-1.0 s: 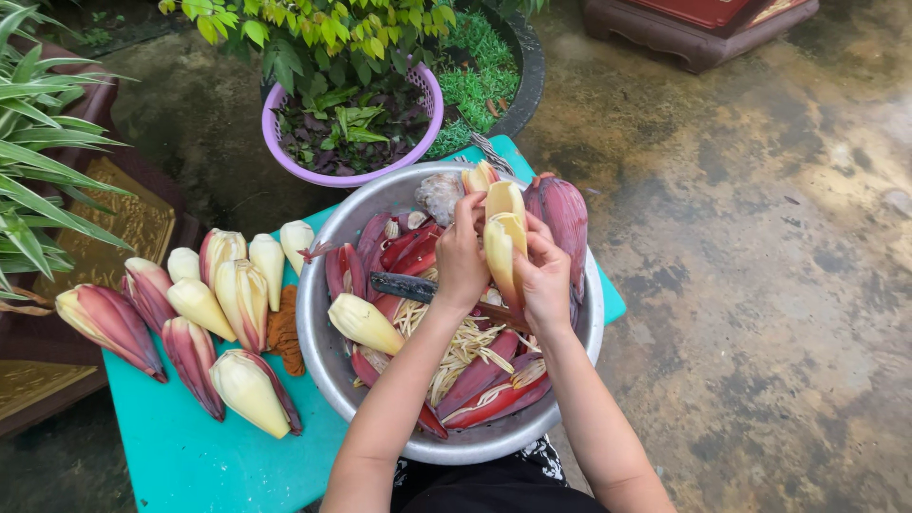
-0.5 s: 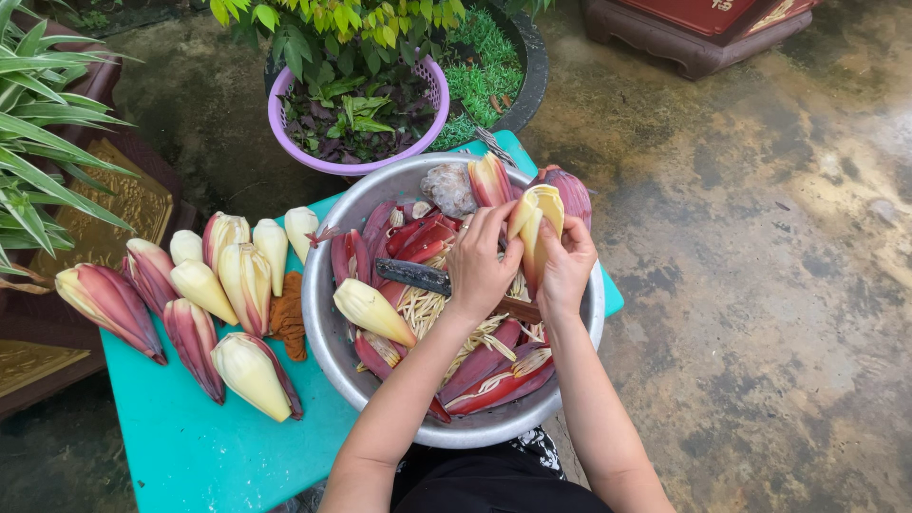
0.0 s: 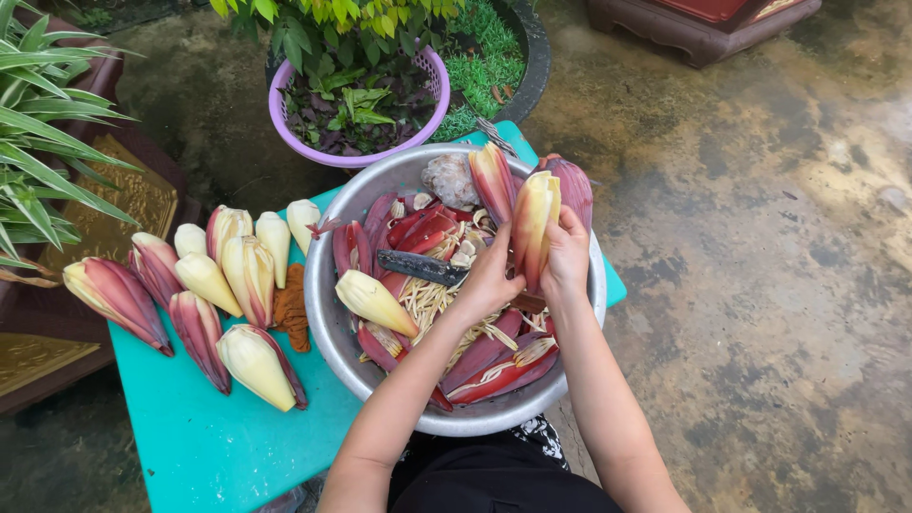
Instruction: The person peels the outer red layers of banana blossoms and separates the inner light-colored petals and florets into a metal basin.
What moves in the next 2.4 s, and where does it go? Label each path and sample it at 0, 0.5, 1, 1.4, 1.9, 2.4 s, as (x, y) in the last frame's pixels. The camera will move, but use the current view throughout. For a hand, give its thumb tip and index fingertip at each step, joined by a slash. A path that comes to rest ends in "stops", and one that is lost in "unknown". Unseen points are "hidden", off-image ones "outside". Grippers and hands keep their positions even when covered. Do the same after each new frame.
yellow and pink banana blossom petals: (534, 228) (525, 234) (483, 228) (456, 224) (548, 268) (568, 274)
red banana blossom bract with yellow tip: (492, 181) (492, 181) (492, 181) (492, 181) (492, 181) (525, 181)
left hand: (525, 274)/(516, 213) (530, 305)/(525, 233) (478, 231)/(468, 198) (448, 217)/(440, 200) (528, 274)/(525, 239) (514, 172)/(489, 149)
right hand: (544, 212)/(544, 206) (536, 221)/(538, 217) (493, 273)/(503, 244) (487, 313)/(488, 304) (553, 259)/(545, 249) (576, 270)/(572, 253)

